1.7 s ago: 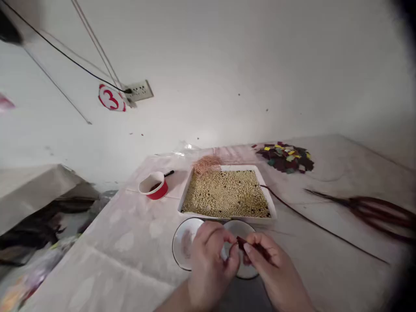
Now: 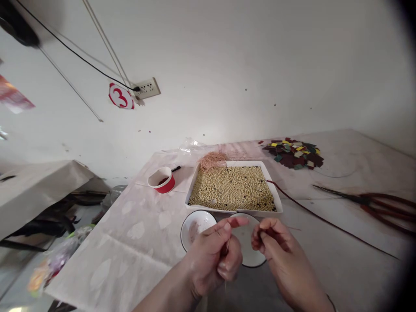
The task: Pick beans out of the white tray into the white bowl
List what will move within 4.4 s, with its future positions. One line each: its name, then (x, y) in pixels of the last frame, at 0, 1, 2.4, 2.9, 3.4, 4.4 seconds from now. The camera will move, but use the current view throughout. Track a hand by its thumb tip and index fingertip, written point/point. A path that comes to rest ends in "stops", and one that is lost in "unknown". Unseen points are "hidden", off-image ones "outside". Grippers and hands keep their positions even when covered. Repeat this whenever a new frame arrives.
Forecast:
left hand: (230, 221)/(245, 223) (242, 235)/(253, 240) (188, 171)/(186, 168) (193, 170)/(191, 165) (229, 237)/(229, 242) (227, 231)/(246, 298)
right hand: (258, 230)/(261, 234) (249, 241)/(250, 252) unknown

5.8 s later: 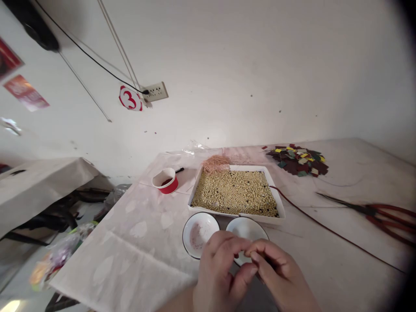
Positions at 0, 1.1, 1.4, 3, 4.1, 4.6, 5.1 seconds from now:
left hand: (254, 267)/(253, 250) (170, 214)/(170, 220) (171, 216)/(172, 215) (207, 289)/(214, 267) unknown
right hand: (249, 252)/(249, 264) (254, 238)/(245, 243) (254, 237)/(247, 244) (274, 225)/(276, 220) (271, 223)/(265, 220) (269, 225)/(263, 221) unknown

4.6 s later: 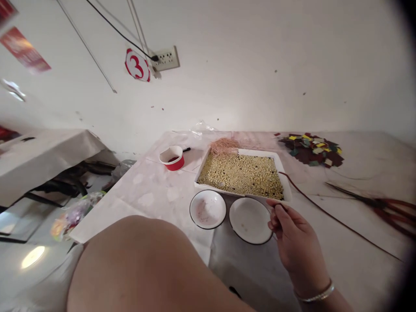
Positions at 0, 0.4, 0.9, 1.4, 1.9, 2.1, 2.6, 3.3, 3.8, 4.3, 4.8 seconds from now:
small dark red sandpaper piece: hidden hidden (262, 208) (260, 209) (262, 210) (260, 211) (255, 220) (254, 217) (252, 218) stops

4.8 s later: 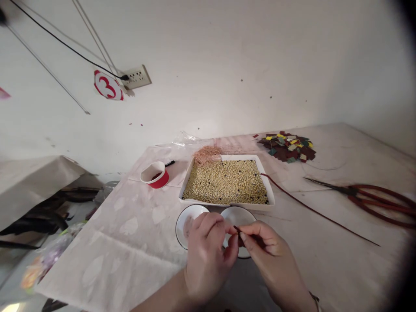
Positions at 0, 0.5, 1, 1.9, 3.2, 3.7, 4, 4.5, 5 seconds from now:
small dark red sandpaper piece: (238, 231) (238, 230) (238, 232) (237, 230) hidden (248, 246) (249, 246) stops
left hand: (230, 234)/(234, 236) (231, 232)/(236, 234) (229, 231)/(234, 234) (225, 228)/(229, 229) (239, 239)/(240, 247) (240, 238)/(241, 247) (241, 238)/(241, 247) (243, 238)/(240, 248) (243, 239)/(245, 249)
right hand: (241, 233)/(236, 235) (242, 232)/(237, 234) (241, 233)/(237, 237) (242, 230)/(240, 235) (245, 250)/(239, 249) (246, 247)/(246, 254) (246, 248)/(244, 254) stops

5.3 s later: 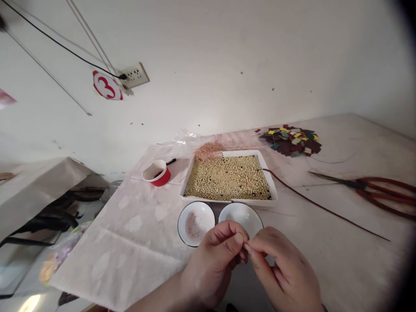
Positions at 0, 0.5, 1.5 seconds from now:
left hand: (243, 235)/(245, 246) (244, 238)/(247, 247) (229, 221)/(239, 233)
right hand: (251, 247)/(246, 253) (250, 249)/(245, 251) (256, 248)/(253, 259)

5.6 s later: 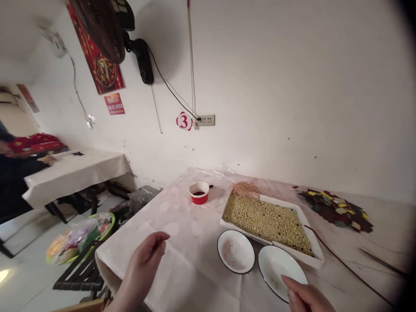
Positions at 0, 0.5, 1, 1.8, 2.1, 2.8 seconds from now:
left hand: (167, 243)/(167, 238) (219, 248)/(219, 247) (232, 281)/(234, 260) (226, 260)/(230, 247) (221, 249)/(225, 243) (252, 298)/(248, 309)

